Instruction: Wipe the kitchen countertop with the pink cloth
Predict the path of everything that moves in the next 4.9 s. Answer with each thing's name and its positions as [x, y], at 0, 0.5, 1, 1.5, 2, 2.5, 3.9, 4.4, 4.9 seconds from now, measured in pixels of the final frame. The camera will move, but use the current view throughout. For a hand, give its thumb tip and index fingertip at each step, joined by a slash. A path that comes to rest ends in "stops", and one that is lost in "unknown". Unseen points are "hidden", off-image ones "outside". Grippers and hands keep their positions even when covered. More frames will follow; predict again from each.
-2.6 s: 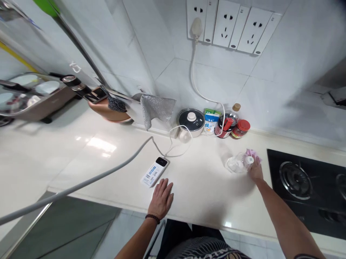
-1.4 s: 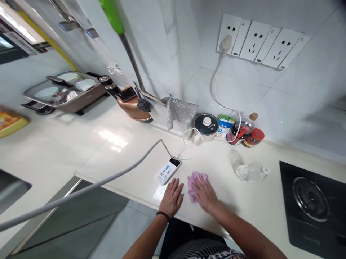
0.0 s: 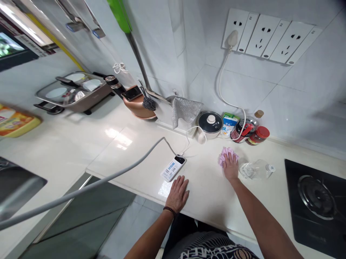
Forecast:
pink cloth: [228, 156] [220, 189] [271, 195] [221, 194] [276, 192] [245, 193] [253, 208] stops
clear plastic bottle: [256, 170] [256, 170] [256, 170] [256, 170] [256, 170] [256, 170] [256, 170] [256, 167] [248, 175]
left hand: [186, 191]/[188, 180] [186, 190]/[188, 179] [186, 190]/[188, 180] [185, 190]/[187, 180] [186, 190]/[187, 179] [186, 189]/[187, 179] [193, 191]/[194, 177] [252, 180]/[252, 157] [247, 187]/[245, 167]
right hand: [216, 169]/[219, 162] [219, 199]/[215, 188] [264, 198]/[270, 190] [220, 204]/[217, 192] [269, 192]/[275, 186] [243, 201]/[240, 190] [248, 212]/[249, 201] [249, 209]/[250, 198] [249, 210]/[251, 199]

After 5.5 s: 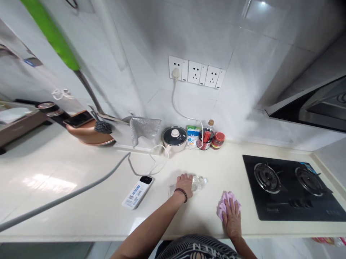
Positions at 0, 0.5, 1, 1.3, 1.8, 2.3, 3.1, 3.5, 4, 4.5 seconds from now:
pink cloth: [228, 204] [228, 205] [224, 195] [201, 186] [207, 169] [171, 174] [189, 189] [205, 164] [216, 160] [229, 181]
clear plastic bottle: [190, 184] [192, 160] [188, 159] stops
left hand: [188, 194]/[191, 179] [193, 171]/[188, 156] [189, 169]/[179, 157] [162, 198]/[161, 187] [153, 215]/[156, 202] stops
right hand: [224, 211]/[225, 200] [225, 211]/[226, 201] [226, 196]/[224, 187] [202, 189]/[200, 182] [204, 173]/[205, 167] [166, 183]/[165, 175] [189, 196]/[184, 187] [201, 168]/[203, 161] [214, 163]/[215, 158] [224, 181]/[229, 175]

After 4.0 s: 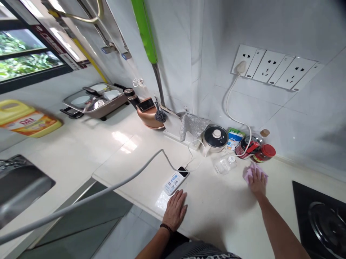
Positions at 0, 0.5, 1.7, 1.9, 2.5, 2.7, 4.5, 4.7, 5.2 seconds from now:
pink cloth: [254, 173] [268, 205] [239, 211] [211, 215] [280, 252] [267, 253] [237, 206] [218, 219] [201, 170]
right hand: [251, 176]/[253, 170] [262, 203]/[267, 197] [232, 216]/[235, 203] [207, 225]/[208, 208] [273, 251]/[282, 244] [261, 252]/[269, 242] [231, 211]/[232, 198] [209, 232]/[209, 213] [195, 175]/[198, 164]

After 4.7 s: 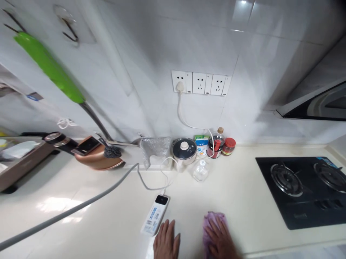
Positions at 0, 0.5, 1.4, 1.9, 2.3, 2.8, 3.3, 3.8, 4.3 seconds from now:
pink cloth: [214, 227] [183, 188] [191, 235] [200, 199] [190, 236] [260, 220] [229, 218] [268, 224] [320, 226]
left hand: [175, 236]/[173, 222] [175, 240]/[174, 224] [176, 242]/[172, 224] [169, 254]/[166, 233] [176, 249]/[176, 226] [183, 242]/[185, 224] [183, 238]/[184, 221] stops
right hand: [211, 245]/[204, 226] [178, 196]/[178, 184] [190, 253]/[184, 235] [192, 207]/[194, 194] [184, 258]/[181, 236] [250, 219]/[256, 210] [225, 231]/[223, 214] [273, 230]/[267, 220] [321, 223]/[320, 223]

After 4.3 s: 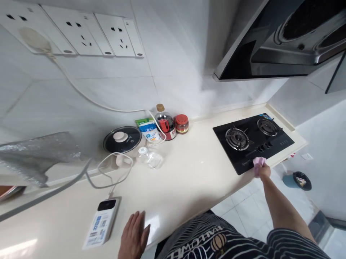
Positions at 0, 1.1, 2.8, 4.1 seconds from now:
pink cloth: [258, 165] [225, 148] [187, 143] [181, 170]
right hand: [258, 164]/[259, 164] [225, 152]/[223, 145] [184, 147]/[182, 141] [182, 178]/[175, 171]

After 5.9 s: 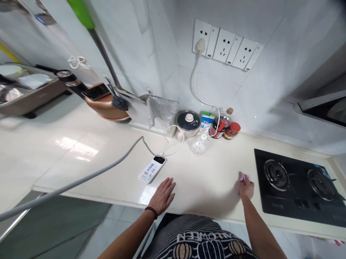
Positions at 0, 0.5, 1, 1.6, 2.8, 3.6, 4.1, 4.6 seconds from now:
pink cloth: [243, 181] [199, 178] [250, 182] [196, 167] [230, 171] [248, 181] [205, 171] [245, 168]
clear plastic bottle: [201, 144] [201, 144] [201, 144] [201, 144] [199, 144] [218, 155] [195, 146] [194, 148]
left hand: [172, 193]/[176, 183] [172, 193]/[175, 184] [172, 193]/[175, 184] [171, 194]/[175, 183] [202, 152]/[191, 138] [213, 163]/[214, 149] [199, 152]/[189, 141] [181, 177]/[181, 167]
right hand: [243, 180]/[244, 174] [203, 183]/[198, 177] [252, 181]/[255, 178] [197, 172]/[195, 169] [229, 175]/[228, 173] [248, 181]/[250, 179] [208, 175]/[205, 172] [244, 165]/[246, 163]

